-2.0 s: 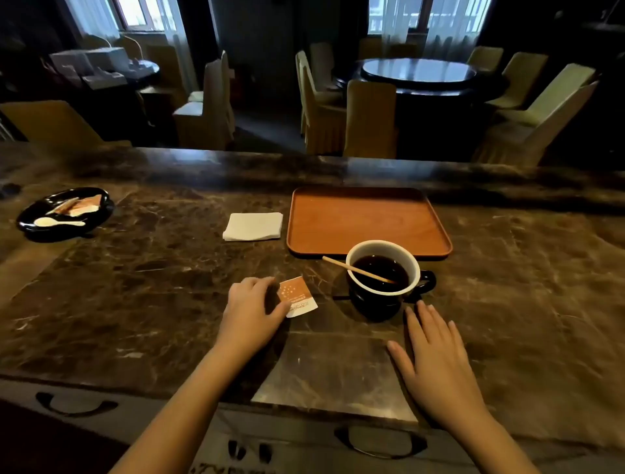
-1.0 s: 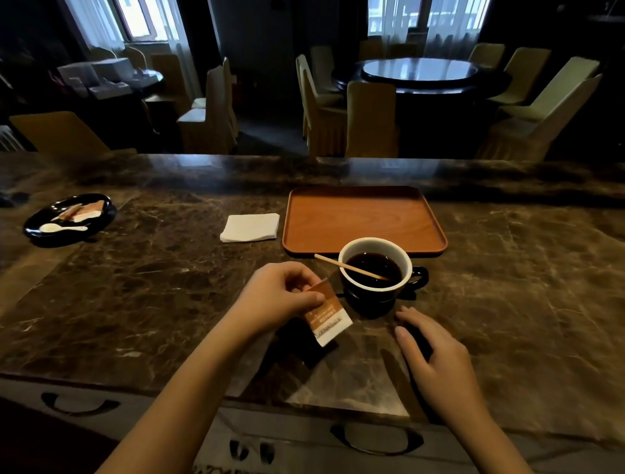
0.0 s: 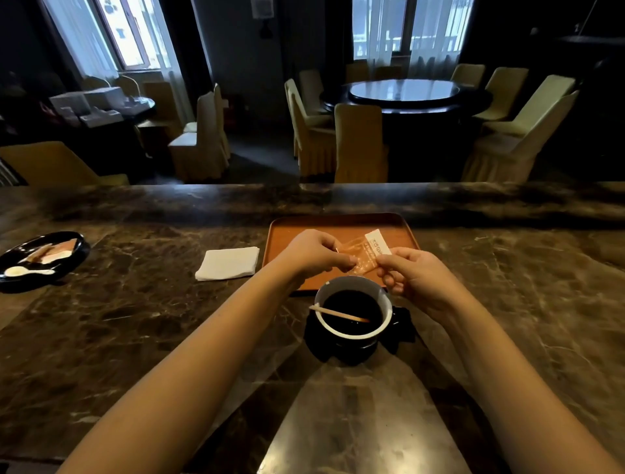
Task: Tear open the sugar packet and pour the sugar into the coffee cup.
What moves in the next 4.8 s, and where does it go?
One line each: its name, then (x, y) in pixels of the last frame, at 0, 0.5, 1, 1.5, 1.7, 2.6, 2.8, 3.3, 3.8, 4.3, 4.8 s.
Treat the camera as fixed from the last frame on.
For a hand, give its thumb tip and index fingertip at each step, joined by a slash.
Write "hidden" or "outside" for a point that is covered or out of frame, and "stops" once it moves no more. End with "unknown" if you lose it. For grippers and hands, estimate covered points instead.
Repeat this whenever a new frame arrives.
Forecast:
right hand: (374, 257)/(369, 264) (369, 262)/(367, 267) (370, 261)/(370, 269) (370, 259)/(370, 267) (367, 257)/(368, 267) (365, 255)/(364, 262) (366, 257)/(361, 261) (361, 259)/(358, 259) (359, 259)/(357, 268) (358, 255)/(357, 261) (365, 258)/(364, 260)

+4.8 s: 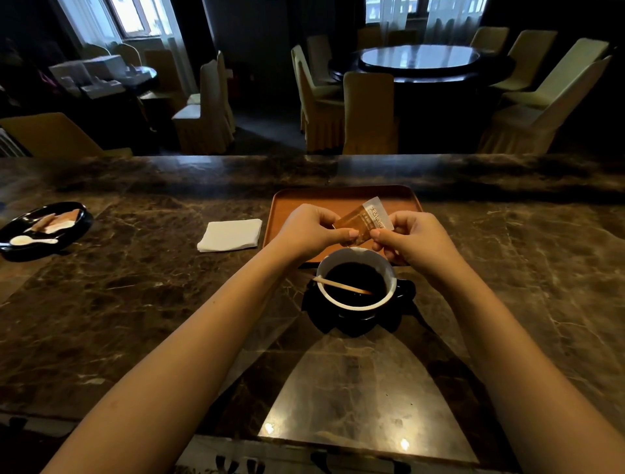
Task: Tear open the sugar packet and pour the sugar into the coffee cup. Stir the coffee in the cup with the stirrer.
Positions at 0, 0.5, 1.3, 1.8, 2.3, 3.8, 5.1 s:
orange and white sugar packet: (362, 221) (361, 220) (362, 221) (363, 221) (369, 219) (365, 224) (268, 283)
wooden stirrer: (342, 285) (342, 285) (342, 285) (342, 285) (342, 285) (342, 285) (378, 263)
left hand: (358, 231)/(356, 235) (356, 236)/(354, 235) (356, 235)/(355, 237) (359, 236)/(356, 238) (356, 226)/(358, 228) (348, 225)/(353, 213) (258, 278)/(253, 272)
right hand: (370, 228)/(369, 231) (373, 225)/(368, 226) (371, 228)/(368, 232) (372, 227)/(370, 232) (377, 224)/(373, 228) (379, 213)/(373, 208) (382, 228)/(377, 235)

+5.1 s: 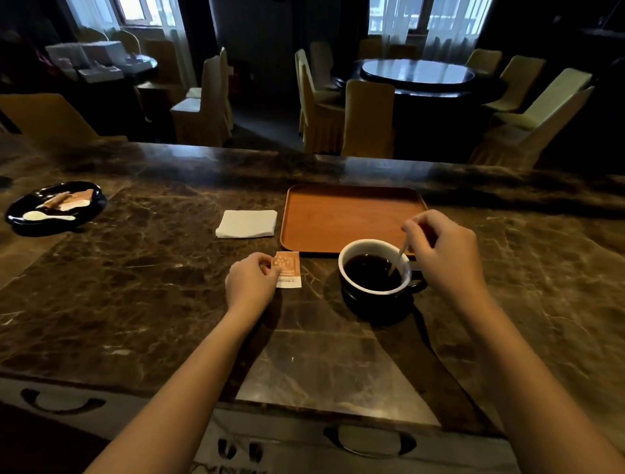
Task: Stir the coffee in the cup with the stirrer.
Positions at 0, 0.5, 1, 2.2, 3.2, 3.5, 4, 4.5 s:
wooden stirrer: (400, 252) (411, 256) (398, 271) (413, 256) (400, 261) (399, 270) (407, 247) (410, 248)
left hand: (278, 264)/(272, 258) (334, 292)/(323, 261) (337, 299)/(324, 263) stops
right hand: (406, 220)/(401, 227) (428, 233)/(417, 241) (415, 249)/(398, 265) (422, 236)/(408, 251) (412, 245)/(397, 257) (416, 251)/(400, 264) (422, 230)/(407, 242) (423, 239)/(410, 242)

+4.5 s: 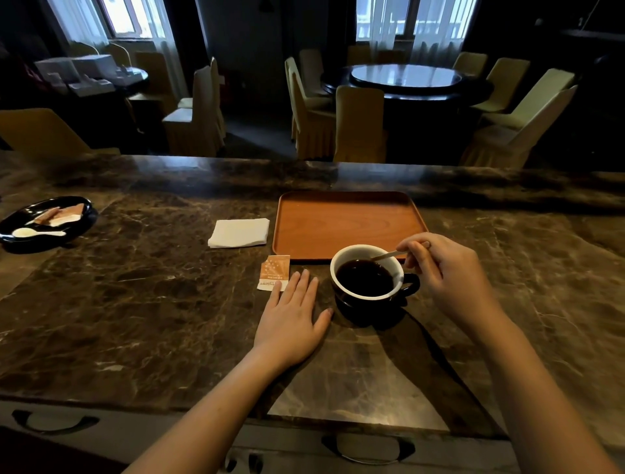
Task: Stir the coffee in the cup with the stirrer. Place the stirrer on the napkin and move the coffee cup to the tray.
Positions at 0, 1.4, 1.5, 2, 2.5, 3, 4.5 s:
wooden stirrer: (398, 252) (414, 274) (415, 276) (422, 280) (406, 280) (322, 247) (229, 245)
left hand: (330, 304)/(317, 270) (326, 311)/(317, 275) (324, 315)/(316, 279) (320, 338)/(315, 297) (319, 339)/(314, 298) (243, 301)/(243, 284) (200, 298)/(171, 272)
right hand: (410, 244)/(398, 246) (426, 278)/(409, 268) (429, 282)/(414, 275) (434, 287)/(421, 280) (432, 301)/(415, 291) (351, 275)/(340, 260) (212, 260)/(234, 256)

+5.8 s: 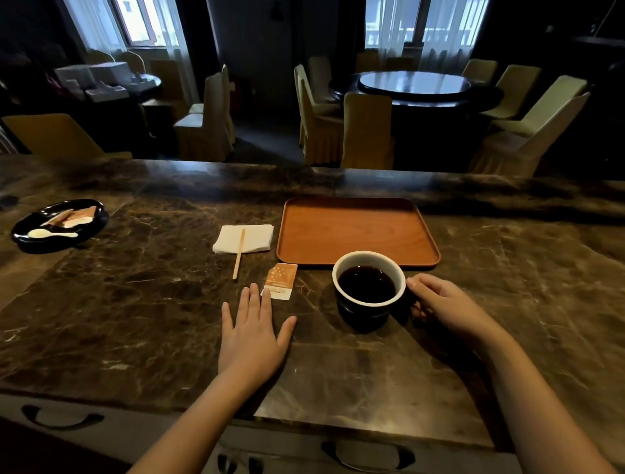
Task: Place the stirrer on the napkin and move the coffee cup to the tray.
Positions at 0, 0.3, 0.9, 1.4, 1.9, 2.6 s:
black coffee cup with white rim: (368, 287) (362, 285) (356, 230) (352, 215) stops
right hand: (405, 278)/(402, 301) (397, 280)/(400, 302) (389, 226)/(391, 243) (381, 210)/(379, 224) (377, 213)/(372, 228) (376, 207)/(369, 220)

